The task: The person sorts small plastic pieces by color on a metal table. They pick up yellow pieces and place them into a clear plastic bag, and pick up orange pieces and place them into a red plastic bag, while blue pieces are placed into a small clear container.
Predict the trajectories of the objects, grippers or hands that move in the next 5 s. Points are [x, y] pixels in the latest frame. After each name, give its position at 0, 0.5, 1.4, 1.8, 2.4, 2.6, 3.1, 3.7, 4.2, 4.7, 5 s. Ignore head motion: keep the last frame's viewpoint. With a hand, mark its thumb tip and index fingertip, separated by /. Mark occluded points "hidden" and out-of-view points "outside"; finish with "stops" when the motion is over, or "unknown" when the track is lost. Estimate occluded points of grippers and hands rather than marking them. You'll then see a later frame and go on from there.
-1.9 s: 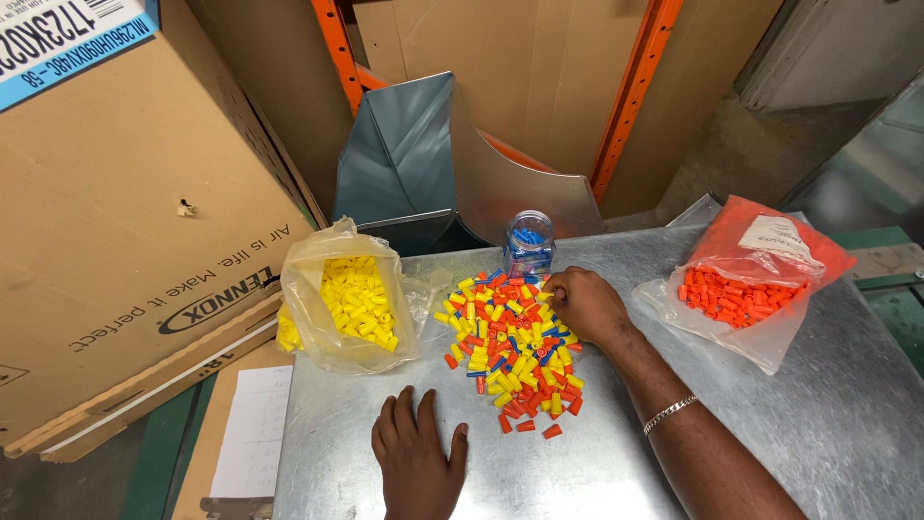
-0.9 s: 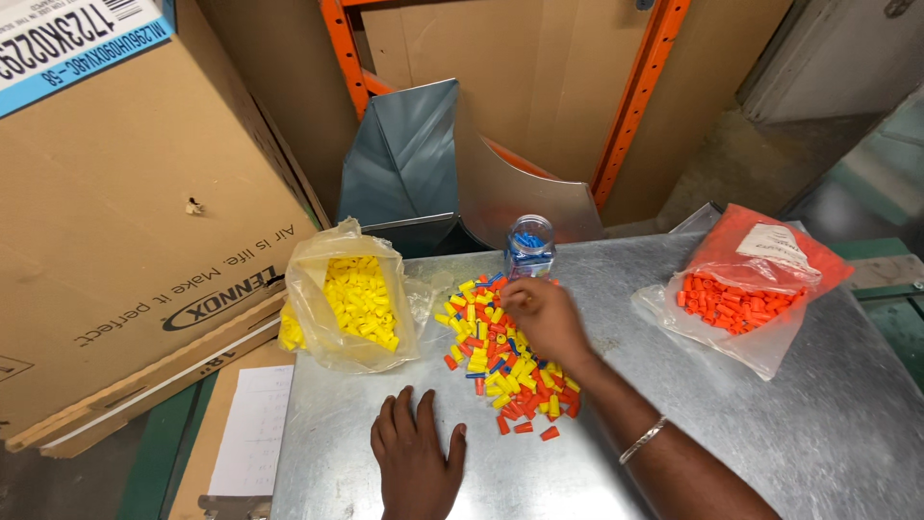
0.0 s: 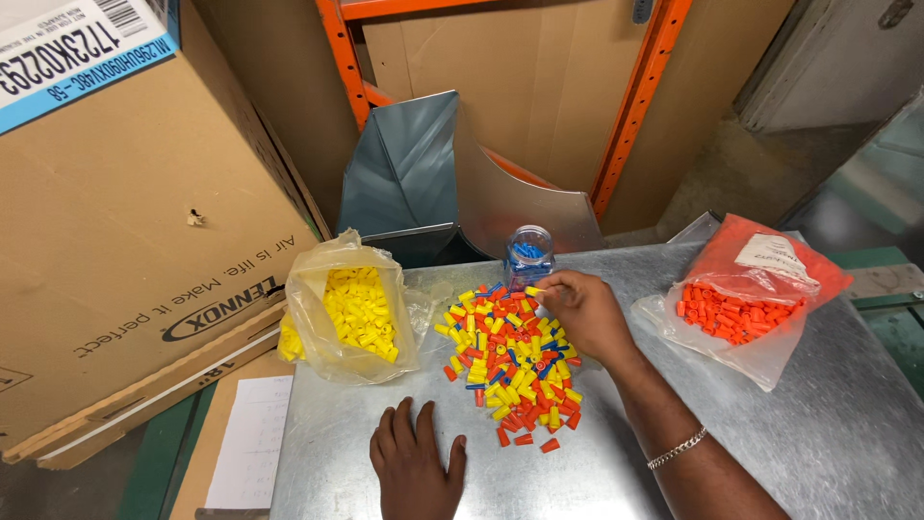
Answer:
orange wire nut: [573, 420] [573, 420] [573, 420] [573, 420] [573, 420] [574, 423] [664, 344] hidden hidden hidden hidden
orange wire nut: hidden [553, 296] [553, 296] [553, 296] [553, 296] [553, 296] [553, 296] [553, 296] [571, 303] hidden hidden
right hand: [543, 291]/[542, 287] [402, 333]/[391, 312] [463, 383]/[451, 361] [686, 338]/[681, 312] [581, 406]/[572, 395] [574, 431]/[575, 418] [668, 355]/[653, 350] [585, 318]/[582, 307] [579, 303]/[570, 298] [738, 305]/[740, 290] [649, 316]/[635, 304]

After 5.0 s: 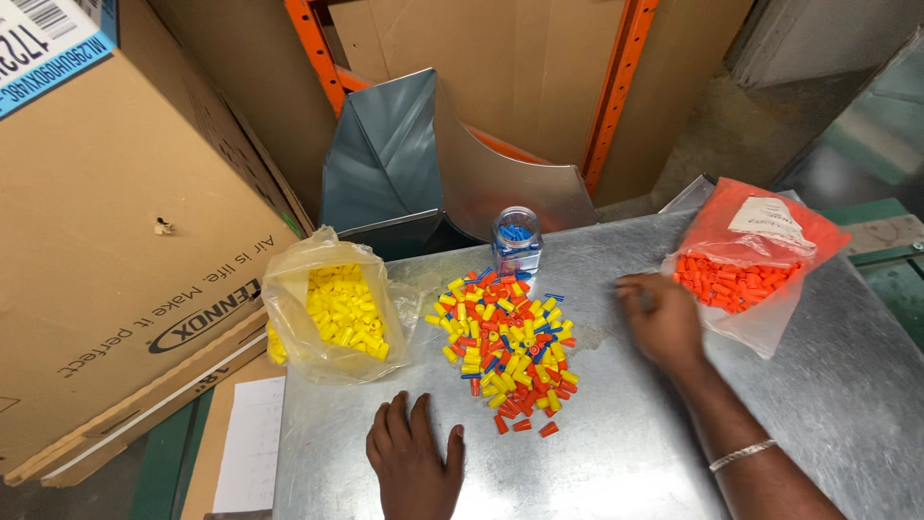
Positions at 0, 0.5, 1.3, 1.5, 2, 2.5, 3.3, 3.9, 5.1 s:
blue wire nut: hidden hidden [524, 276] [523, 276] [545, 276] [563, 252] hidden hidden hidden
right hand: [642, 290]/[627, 279] [565, 286]/[560, 277] [541, 273]/[536, 267] [531, 285]/[525, 274] [549, 287]/[544, 277] [573, 262]/[564, 262] [511, 248]/[519, 198] [453, 299]/[439, 280] [439, 265]/[431, 262]

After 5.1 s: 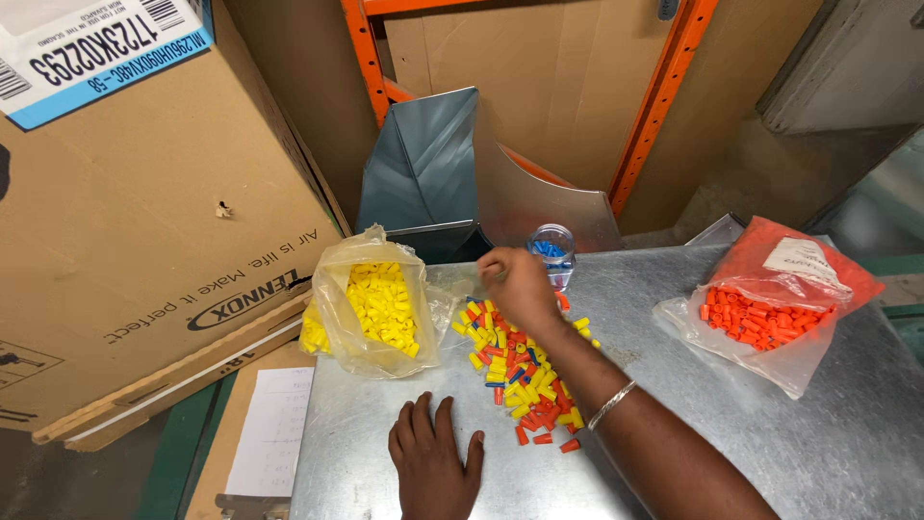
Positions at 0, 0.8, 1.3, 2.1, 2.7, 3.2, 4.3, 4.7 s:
right hand: [480, 273]/[471, 269] [485, 318]/[476, 311] [436, 339]/[444, 334] [448, 334]/[455, 323] [486, 317]/[483, 318] [453, 288]/[444, 292] [413, 323]/[417, 329] [485, 277]/[468, 286]

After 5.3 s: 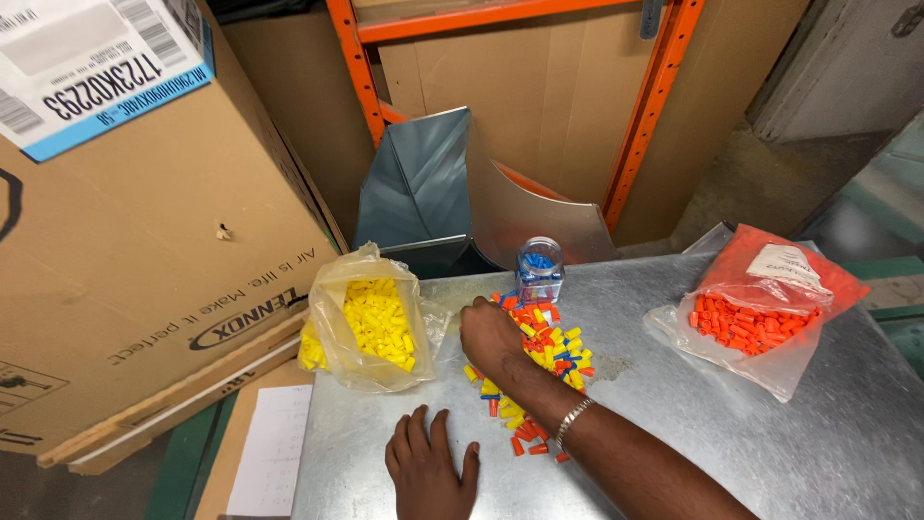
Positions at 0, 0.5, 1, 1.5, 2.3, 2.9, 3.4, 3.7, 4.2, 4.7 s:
orange wire nut: [574, 342] [669, 354] hidden hidden hidden hidden hidden hidden hidden hidden
orange wire nut: hidden hidden hidden hidden hidden [536, 314] [529, 311] [684, 335] hidden hidden
yellow wire nut: hidden hidden hidden hidden hidden hidden hidden hidden [573, 344] [587, 328]
right hand: [470, 338]/[467, 325] [673, 374]/[662, 356] [731, 331]/[728, 324] [586, 333]/[570, 327] [416, 349]/[412, 335] [538, 315]/[533, 306] [536, 318]/[532, 307] [684, 335]/[672, 331] [650, 324]/[646, 313] [593, 331]/[587, 327]

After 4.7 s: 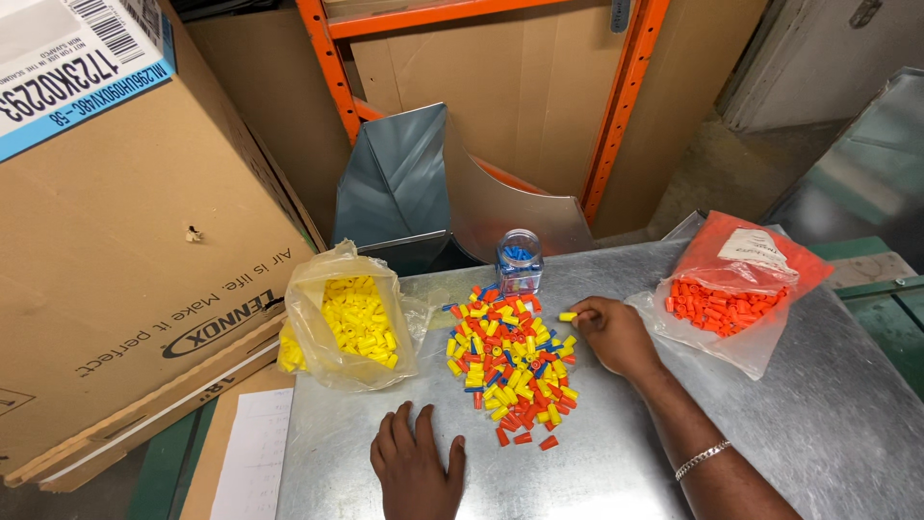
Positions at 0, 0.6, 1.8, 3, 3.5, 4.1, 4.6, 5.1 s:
right hand: [574, 319]/[568, 315] [389, 345]/[388, 330] [586, 312]/[581, 307] [547, 326]/[541, 315] [386, 328]/[381, 310] [579, 340]/[565, 332] [566, 334]/[559, 326] [398, 322]/[388, 289]

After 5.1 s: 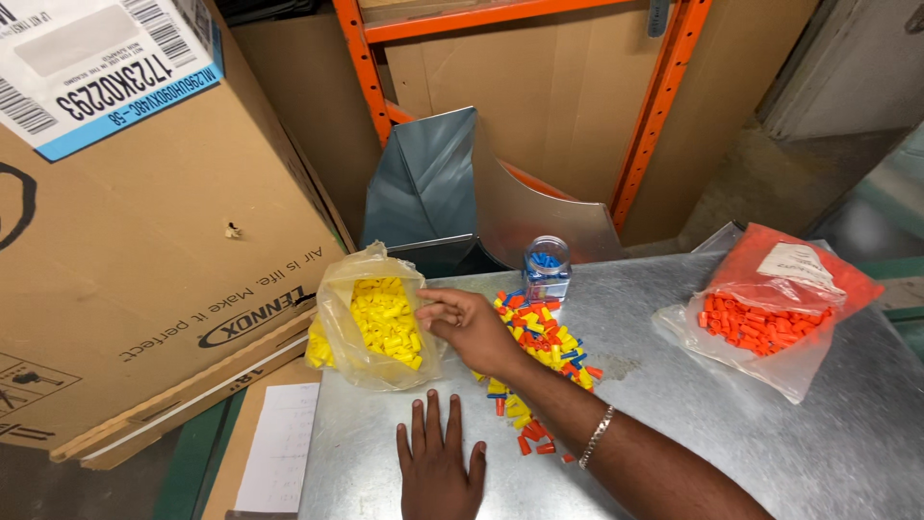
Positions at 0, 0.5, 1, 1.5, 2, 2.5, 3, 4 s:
left hand: [479, 443]/[453, 396] [481, 433]/[458, 394] [488, 368]/[496, 347] [420, 323]/[413, 305] [511, 353]/[512, 319] [513, 338]/[516, 305] [414, 348]/[407, 329] [518, 338]/[509, 297]
right hand: [424, 324]/[415, 291] [638, 373]/[631, 361] [659, 430]/[665, 395] stops

